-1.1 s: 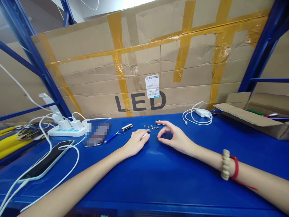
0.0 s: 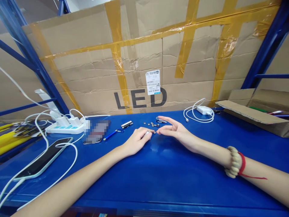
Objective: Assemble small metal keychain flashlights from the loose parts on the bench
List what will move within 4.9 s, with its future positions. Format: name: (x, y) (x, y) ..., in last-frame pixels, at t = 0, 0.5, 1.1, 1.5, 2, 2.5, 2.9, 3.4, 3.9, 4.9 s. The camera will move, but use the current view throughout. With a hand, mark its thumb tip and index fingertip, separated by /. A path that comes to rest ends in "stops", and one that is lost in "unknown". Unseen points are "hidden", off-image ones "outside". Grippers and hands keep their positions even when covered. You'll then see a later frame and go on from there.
right hand: (160, 131)/(157, 117) (158, 135)/(156, 119) (158, 132)/(157, 121) (163, 126)/(161, 119) (162, 131)/(158, 121) (163, 133)/(157, 122) (164, 135)/(156, 123) (160, 133)/(155, 124) (160, 136)/(155, 127) (159, 138)/(156, 135)

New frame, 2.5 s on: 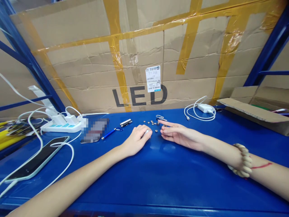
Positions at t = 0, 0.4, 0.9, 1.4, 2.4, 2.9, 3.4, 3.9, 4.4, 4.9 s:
right hand: (163, 132)/(157, 120) (165, 134)/(156, 121) (161, 132)/(155, 123) (161, 136)/(155, 126) (159, 137)/(156, 134) (160, 138)/(153, 130) (160, 138)/(154, 130) (160, 138)/(155, 132) (162, 136)/(157, 133) (163, 134)/(160, 135)

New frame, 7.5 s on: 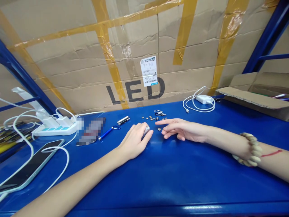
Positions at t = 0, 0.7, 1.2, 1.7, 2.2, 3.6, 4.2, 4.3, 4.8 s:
right hand: (162, 128)/(156, 125) (160, 127)/(179, 129) (163, 129)/(183, 130) (184, 151)/(198, 144) (187, 151)/(200, 144) (162, 144)/(160, 142) (166, 151)/(150, 141) (166, 151)/(149, 141) (161, 146)/(155, 146)

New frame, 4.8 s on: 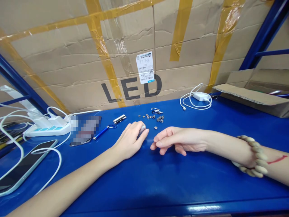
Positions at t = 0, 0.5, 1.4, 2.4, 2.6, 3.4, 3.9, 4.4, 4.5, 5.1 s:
right hand: (156, 145)/(150, 145) (158, 149)/(155, 150) (154, 145)/(159, 151) (161, 154)/(149, 145) (161, 154)/(149, 146) (160, 152)/(145, 139) (160, 151)/(146, 140) (159, 151)/(148, 142) stops

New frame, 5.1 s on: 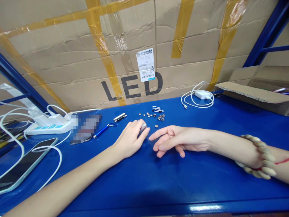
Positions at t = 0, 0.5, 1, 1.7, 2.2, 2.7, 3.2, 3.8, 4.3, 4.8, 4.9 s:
right hand: (160, 147)/(147, 140) (163, 154)/(147, 140) (159, 146)/(145, 136) (156, 131)/(150, 124) (158, 125)/(153, 115) (157, 128)/(152, 117) (157, 126)/(152, 119) (157, 129)/(151, 119) (156, 130)/(151, 119) stops

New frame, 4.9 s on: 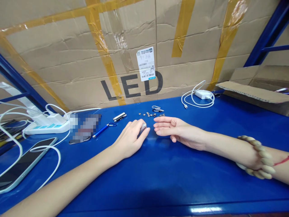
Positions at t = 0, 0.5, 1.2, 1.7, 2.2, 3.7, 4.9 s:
left hand: (149, 128)/(147, 131) (149, 128)/(147, 132) (149, 128)/(147, 132) (149, 128)/(145, 133) (141, 126)/(145, 129) (146, 130)/(148, 128) (147, 130)/(152, 130)
right hand: (157, 132)/(151, 120) (156, 130)/(151, 121) (155, 128)/(151, 121) (157, 120)/(158, 120) (158, 128)/(155, 129) (162, 119)/(159, 118) (154, 126)/(154, 129)

